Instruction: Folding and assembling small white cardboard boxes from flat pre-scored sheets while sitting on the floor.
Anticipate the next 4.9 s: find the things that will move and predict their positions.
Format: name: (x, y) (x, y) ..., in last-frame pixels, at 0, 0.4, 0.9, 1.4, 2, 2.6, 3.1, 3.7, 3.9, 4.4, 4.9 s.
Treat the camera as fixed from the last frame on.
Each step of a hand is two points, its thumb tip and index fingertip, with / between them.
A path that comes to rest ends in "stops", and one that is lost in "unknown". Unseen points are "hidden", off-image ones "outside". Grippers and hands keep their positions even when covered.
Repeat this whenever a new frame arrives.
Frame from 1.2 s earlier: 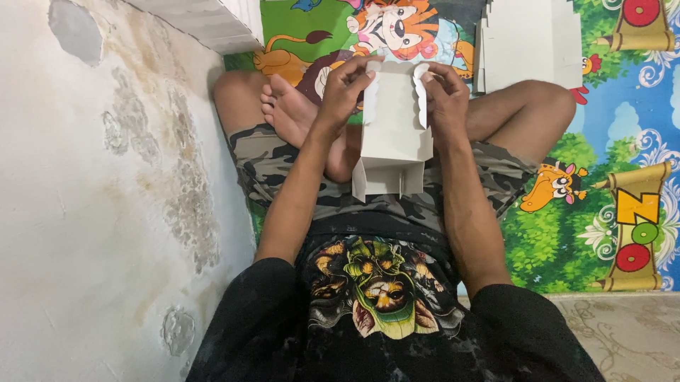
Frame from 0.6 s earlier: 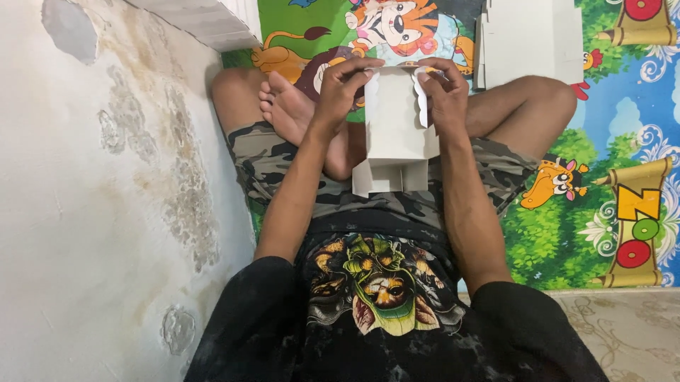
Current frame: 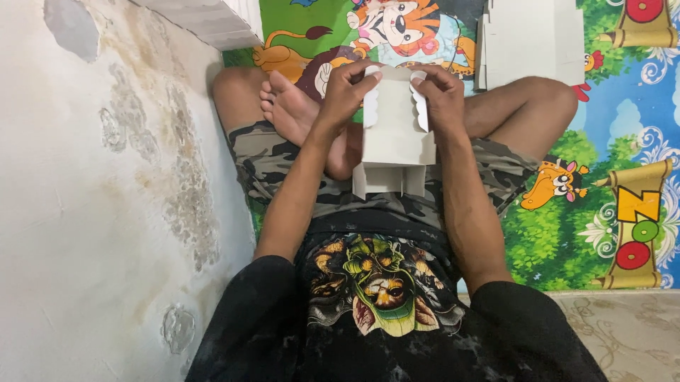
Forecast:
white cardboard box with scalloped flaps: (395, 127) (390, 130) (390, 128) (394, 116) (423, 131) (435, 158) (429, 125) (413, 134) (409, 124) (406, 101) (406, 104)
left hand: (380, 74)/(387, 67) (372, 78)/(383, 65) (367, 73)/(378, 67) (367, 68)/(369, 44) (411, 125)/(404, 78) (425, 138)/(421, 91) (397, 117)/(410, 104) (428, 92)/(426, 83) (404, 73)/(407, 68) (429, 90)/(426, 83) (426, 90)/(421, 84)
right hand: (413, 80)/(412, 69) (415, 82)/(407, 72) (412, 73)/(407, 57) (419, 81)/(425, 54) (461, 101)/(487, 59) (477, 101)/(472, 88) (487, 68)/(482, 63) (422, 93)/(419, 87) (434, 85)/(422, 80) (452, 87)/(444, 91) (438, 81)/(440, 72)

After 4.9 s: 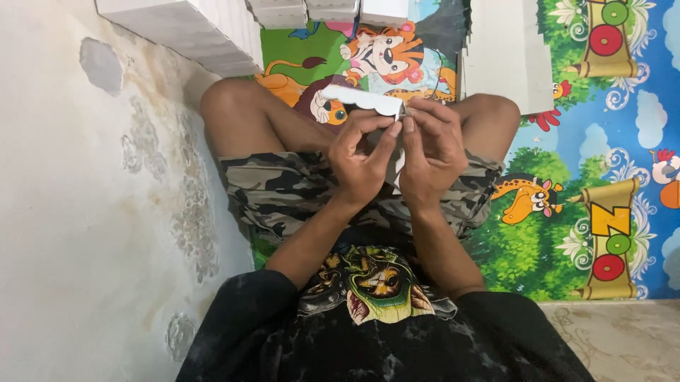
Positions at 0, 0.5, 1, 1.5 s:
white cardboard box with scalloped flaps: (380, 136) (386, 143) (390, 153) (379, 156)
left hand: (397, 124)/(393, 119) (404, 143)/(397, 137) (411, 169)/(409, 158) (392, 152)/(396, 154)
right hand: (408, 117)/(409, 110) (409, 141)/(410, 135) (400, 172)/(408, 168) (396, 165)/(409, 139)

